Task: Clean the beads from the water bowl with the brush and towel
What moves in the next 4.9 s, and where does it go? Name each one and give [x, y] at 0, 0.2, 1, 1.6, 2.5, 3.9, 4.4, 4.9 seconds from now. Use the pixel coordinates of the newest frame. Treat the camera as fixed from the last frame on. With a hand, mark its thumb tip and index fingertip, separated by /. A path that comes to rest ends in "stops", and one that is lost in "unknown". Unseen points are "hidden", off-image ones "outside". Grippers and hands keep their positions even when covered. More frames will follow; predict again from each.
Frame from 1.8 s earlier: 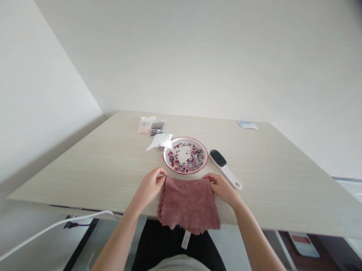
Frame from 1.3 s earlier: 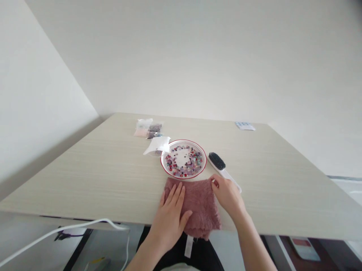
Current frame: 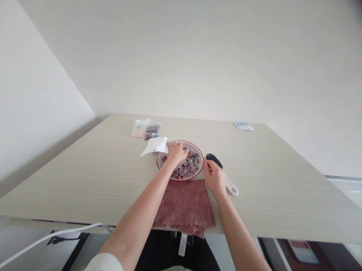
white and green scrub brush: [221, 169] [221, 169] [221, 169] [221, 169] [221, 169] [219, 172] [219, 172] [211, 169]
handful of colorful beads: hidden hidden [187, 158] [180, 155] [177, 156] [176, 159] stops
left hand: [188, 150]/[182, 146] [193, 154]/[190, 151] [191, 158]/[190, 158] [181, 149]/[181, 146] [178, 147]/[178, 144] [179, 151]/[180, 140] [168, 146]/[178, 139] [181, 155]/[180, 140]
right hand: [206, 164]/[201, 164] [206, 165]/[201, 164] [205, 165]/[201, 165] [205, 165]/[200, 166] [204, 165]/[200, 167] [222, 177]/[222, 165] [222, 178]/[226, 162] [211, 174]/[215, 160]

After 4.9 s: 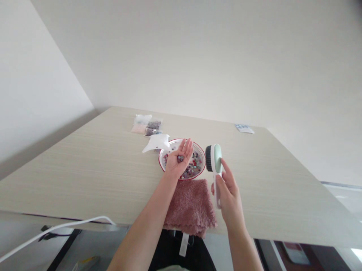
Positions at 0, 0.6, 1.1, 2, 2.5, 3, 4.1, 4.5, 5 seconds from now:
white and green scrub brush: [216, 170] [187, 163] [185, 163] [185, 159] [192, 154] [196, 157] [185, 163] [186, 156] [184, 163]
left hand: [184, 153]/[184, 138] [180, 147]/[188, 140] [180, 147]/[187, 143] [180, 148]/[186, 146] [183, 148]/[188, 142] [186, 152]/[187, 139] [180, 147]/[187, 142] stops
right hand: [217, 175]/[221, 160] [185, 166]/[190, 151] [185, 165]/[190, 151] [184, 165]/[189, 152] [190, 160]/[197, 146] [194, 163]/[202, 149] [184, 166]/[190, 152] stops

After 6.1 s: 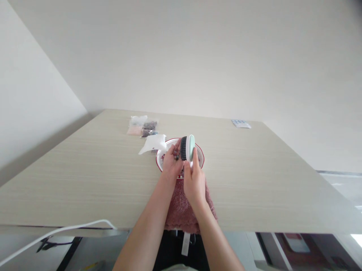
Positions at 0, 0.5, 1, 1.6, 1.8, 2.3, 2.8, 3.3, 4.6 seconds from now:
white and green scrub brush: [189, 157] [191, 160] [188, 159] [184, 157] [182, 157] [181, 162] [182, 157] [181, 159] [191, 157]

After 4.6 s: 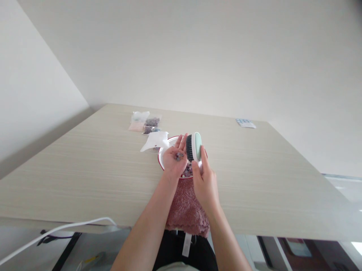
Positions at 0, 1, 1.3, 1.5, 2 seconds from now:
white and green scrub brush: [195, 156] [190, 153] [190, 153] [185, 161] [214, 155]
left hand: [180, 148]/[181, 135] [181, 144]/[188, 141] [181, 145]/[189, 140] [180, 145]/[189, 140] [173, 146]/[177, 143]
right hand: [196, 163]/[202, 147] [189, 164]/[195, 148] [189, 164]/[196, 149] [187, 165]/[193, 149] [212, 158]/[215, 148]

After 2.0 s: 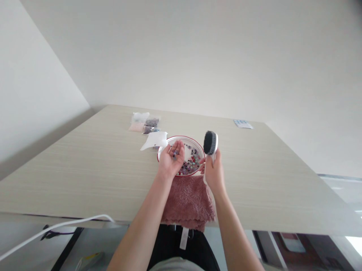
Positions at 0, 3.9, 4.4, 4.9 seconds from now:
pink fluffy towel: [187, 201] [206, 173] [202, 183] [188, 175]
white and green scrub brush: [210, 154] hidden [224, 172] [224, 172]
handful of colorful beads: [174, 154] [204, 166] [196, 174] hidden
left hand: [171, 145]/[175, 142] [171, 184]/[191, 168] [183, 168]/[186, 161] [182, 168]/[186, 164]

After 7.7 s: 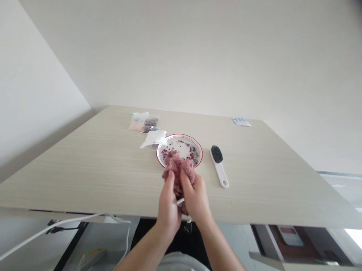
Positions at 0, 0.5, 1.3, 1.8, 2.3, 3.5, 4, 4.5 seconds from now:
pink fluffy towel: [178, 169] [184, 171] [179, 167] [185, 168] [187, 171] [191, 172] [170, 177] [177, 180]
left hand: [177, 174]/[183, 172] [177, 172]/[181, 166] [179, 170]/[183, 168] [180, 168]/[183, 162] [170, 165]/[177, 156] [186, 159]/[187, 151] unknown
right hand: [183, 168]/[180, 178] [187, 167]/[185, 178] [182, 165]/[179, 173] [192, 158]/[190, 168] [204, 163]/[194, 156] [193, 166]/[186, 158] [162, 184]/[168, 163] [192, 170]/[179, 167]

